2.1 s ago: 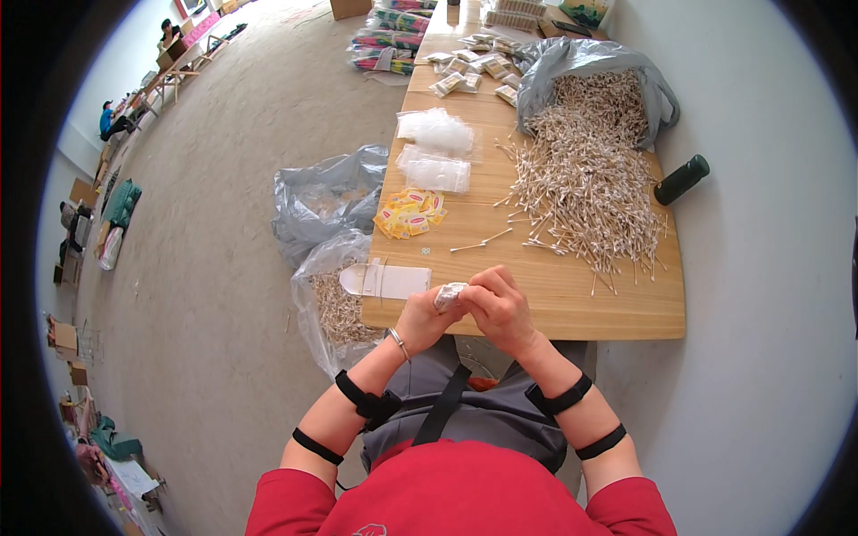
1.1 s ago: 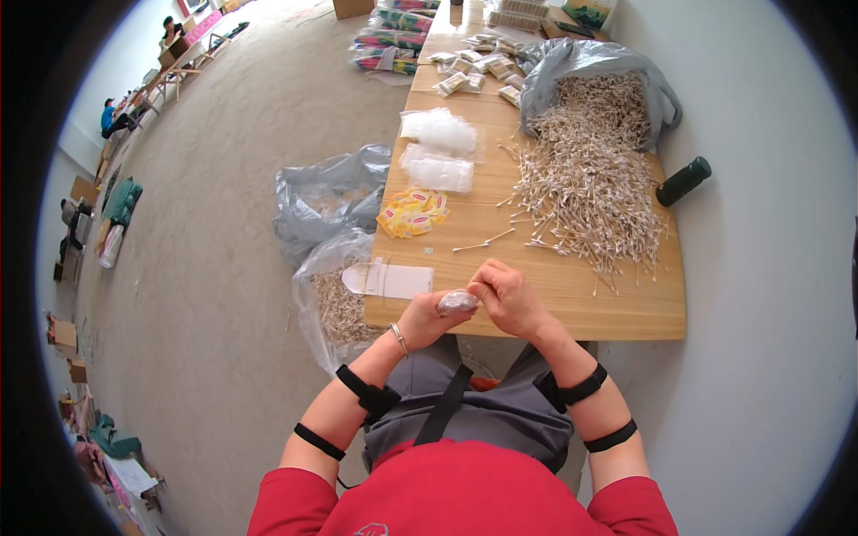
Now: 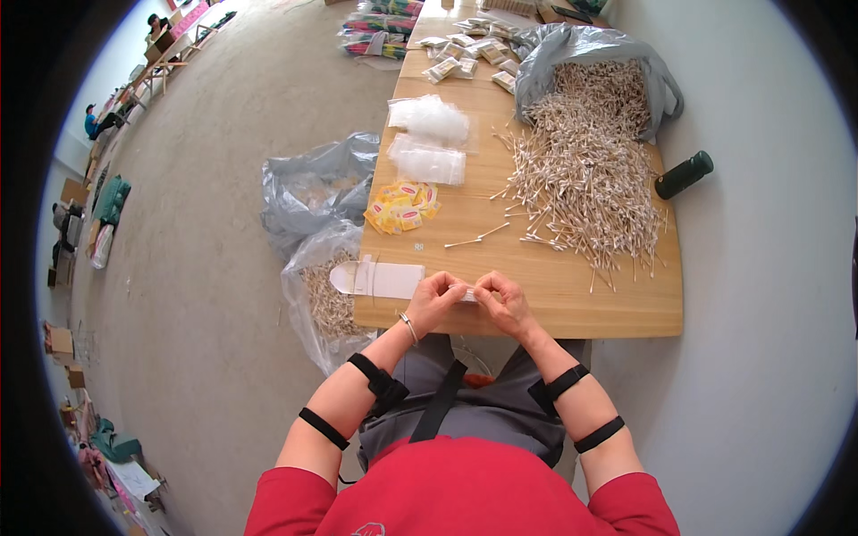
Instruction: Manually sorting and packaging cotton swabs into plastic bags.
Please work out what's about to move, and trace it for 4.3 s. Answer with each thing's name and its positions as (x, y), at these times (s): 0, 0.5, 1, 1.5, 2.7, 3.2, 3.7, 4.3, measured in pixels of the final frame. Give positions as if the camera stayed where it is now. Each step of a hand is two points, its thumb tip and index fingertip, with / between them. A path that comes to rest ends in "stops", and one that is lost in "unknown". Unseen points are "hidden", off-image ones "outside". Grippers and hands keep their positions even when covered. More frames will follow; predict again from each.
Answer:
left hand: (462, 288)/(462, 290) (460, 304)/(457, 290) (458, 305)/(457, 293) (455, 294)/(455, 294) (451, 296)/(452, 284) (447, 291)/(446, 284) (448, 293)/(445, 286) (455, 292)/(451, 287)

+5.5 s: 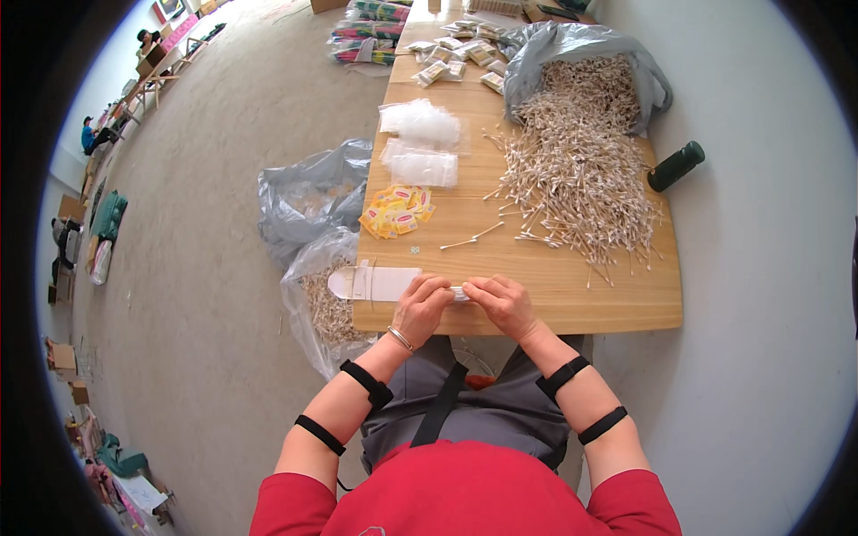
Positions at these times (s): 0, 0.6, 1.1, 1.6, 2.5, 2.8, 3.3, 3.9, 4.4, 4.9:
left hand: (447, 299)/(451, 295) (446, 306)/(458, 297) (450, 296)/(451, 266) (469, 313)/(474, 289) (451, 290)/(440, 262) (460, 304)/(457, 282) (458, 308)/(459, 293) (458, 304)/(461, 295) (448, 306)/(461, 293) (458, 296)/(455, 293)
right hand: (476, 299)/(469, 288) (483, 301)/(471, 289) (480, 265)/(476, 274) (466, 282)/(467, 291) (470, 270)/(466, 274) (472, 300)/(470, 280) (474, 305)/(467, 292) (477, 303)/(469, 291) (482, 302)/(473, 286) (473, 296)/(474, 293)

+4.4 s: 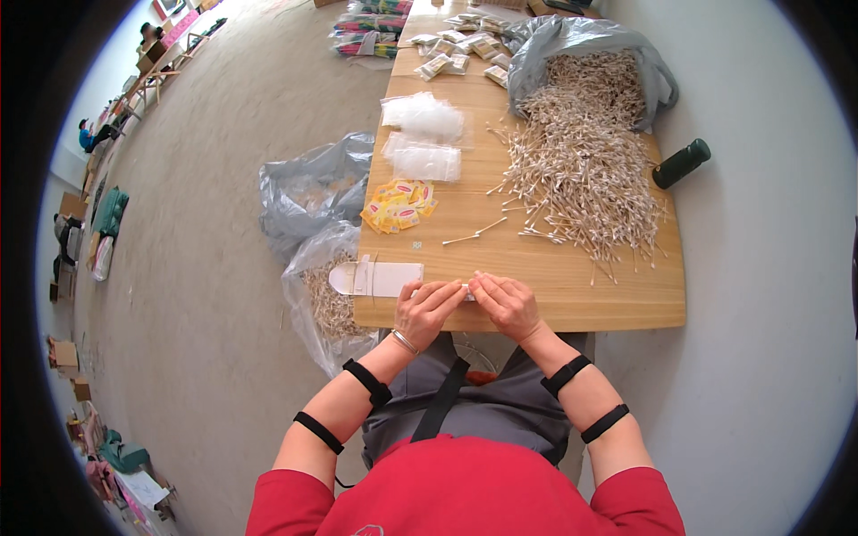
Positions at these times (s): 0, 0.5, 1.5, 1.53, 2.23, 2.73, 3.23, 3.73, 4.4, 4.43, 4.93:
filled cotton swab packet: (468, 291) (467, 291) (472, 291) (472, 291) (464, 293) (497, 86) (489, 88) stops
small clear plastic bag: hidden hidden hidden hidden hidden hidden (437, 173) (464, 187) (476, 171) (481, 168) (438, 189)
left hand: (450, 302)/(463, 290) (461, 293)/(458, 289) (456, 283)/(458, 274) (455, 282)/(458, 273) (447, 297)/(455, 275) (425, 286)/(427, 280) (427, 292)/(428, 287) (427, 286)/(428, 280) (428, 284)/(428, 278) (428, 284)/(429, 278) (428, 282)/(422, 264)
right hand: (485, 298)/(475, 283) (475, 292)/(477, 290) (479, 266)/(478, 274) (478, 266)/(477, 275) (469, 273)/(474, 282) (487, 163)/(484, 167) (456, 176)/(464, 180) (491, 181)/(489, 185) (485, 181)/(487, 187) (487, 182)/(488, 189) (432, 214)/(439, 221)

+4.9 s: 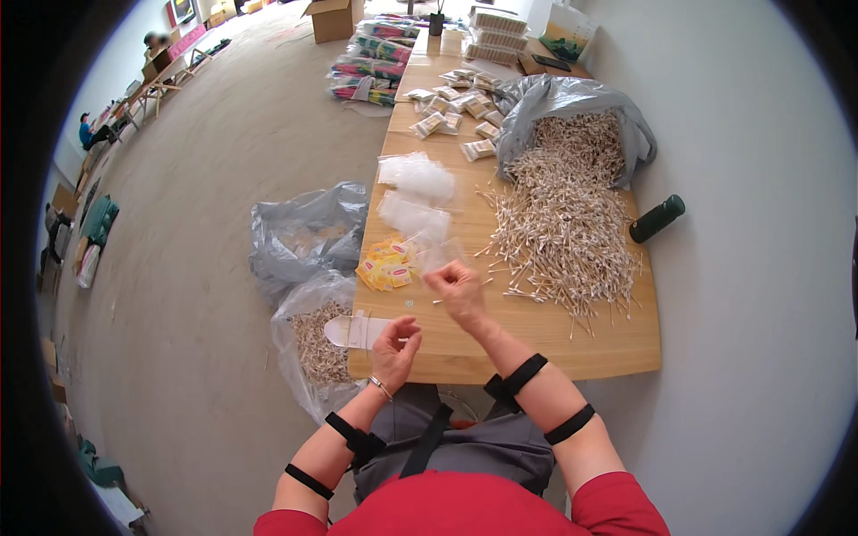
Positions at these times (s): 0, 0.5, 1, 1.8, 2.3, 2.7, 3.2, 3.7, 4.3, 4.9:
small clear plastic bag: (432, 251) (380, 308) (344, 303) (344, 308) (319, 313) (315, 315) (331, 328) (335, 332) (330, 330) (327, 329)
left hand: (419, 336)/(413, 319) (369, 333)/(368, 326) (354, 337)/(347, 335) (338, 329)/(322, 332) (313, 340)/(314, 343) (313, 328)/(318, 333) (338, 336)/(337, 341) (347, 343)/(337, 344) (372, 335)/(349, 312) (458, 321)/(460, 316)
right hand: (426, 274)/(432, 281) (368, 325)/(380, 329) (362, 318)/(372, 320) (354, 331)/(362, 334) (338, 317)/(340, 315) (332, 319)/(335, 318) (347, 312)/(346, 308) (355, 317)/(355, 314) (468, 295)/(465, 285) (489, 317)/(488, 312)

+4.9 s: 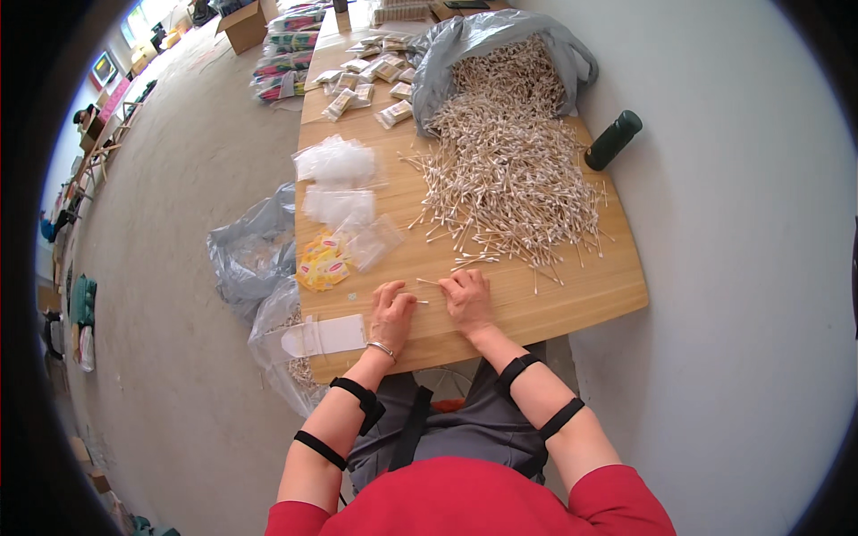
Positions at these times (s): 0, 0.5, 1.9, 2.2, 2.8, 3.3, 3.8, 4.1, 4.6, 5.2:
small bunch of cotton swabs: (414, 301) (429, 298) (435, 295) (432, 295) (434, 295) (433, 294) (425, 294) (420, 297) (425, 304) (430, 303)
left hand: (410, 302)/(410, 296) (420, 299)/(418, 293) (424, 305)/(421, 285) (421, 299)/(415, 272) (422, 301)/(422, 288) (422, 300)/(421, 294) (412, 285)/(410, 270) (402, 263)/(404, 249) (413, 291)/(412, 288) (428, 312)/(427, 299)
right hand: (442, 289)/(440, 285) (515, 260)/(531, 244) (464, 292)/(460, 279) (477, 281)/(484, 267) (466, 270)/(458, 261) (451, 268)/(455, 263) (440, 292)/(433, 286) (437, 296)/(431, 291) (437, 301)/(429, 296) (444, 271)/(449, 268)

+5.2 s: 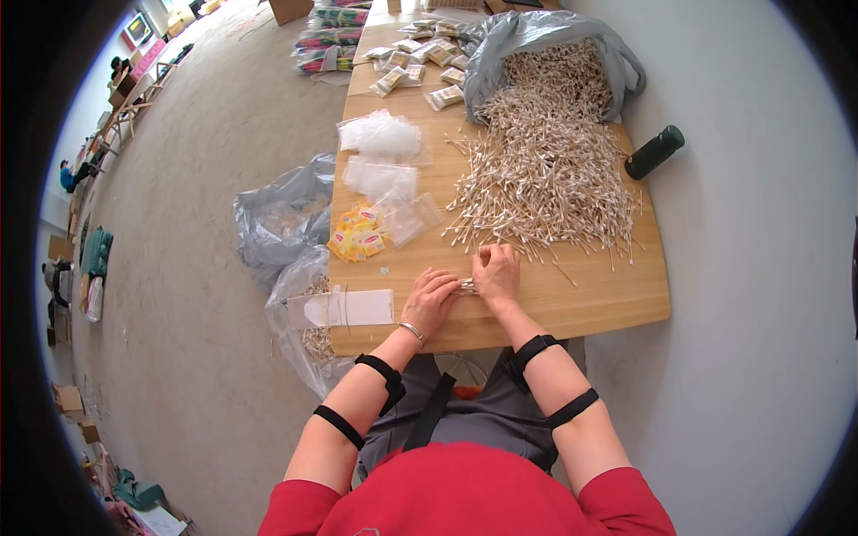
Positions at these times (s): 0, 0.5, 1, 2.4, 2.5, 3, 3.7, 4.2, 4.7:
small bunch of cotton swabs: (461, 287) (465, 283) (461, 279) (458, 282) (464, 283) (439, 295) (438, 301) (452, 288) (440, 294)
left hand: (458, 296)/(459, 282) (457, 295)/(456, 277) (456, 293)/(453, 270) (456, 292)/(444, 257) (460, 300)/(455, 265) (422, 288)/(422, 264) (414, 286)/(416, 265) (423, 282)/(423, 262) (414, 278)/(415, 259)
right hand: (479, 257)/(484, 254) (482, 274)/(483, 272) (472, 262)/(469, 258) (482, 273)/(477, 261) (488, 271)/(485, 258) (433, 322)/(450, 277) (430, 331)/(449, 283) (465, 286)/(476, 253) (449, 299)/(445, 272)

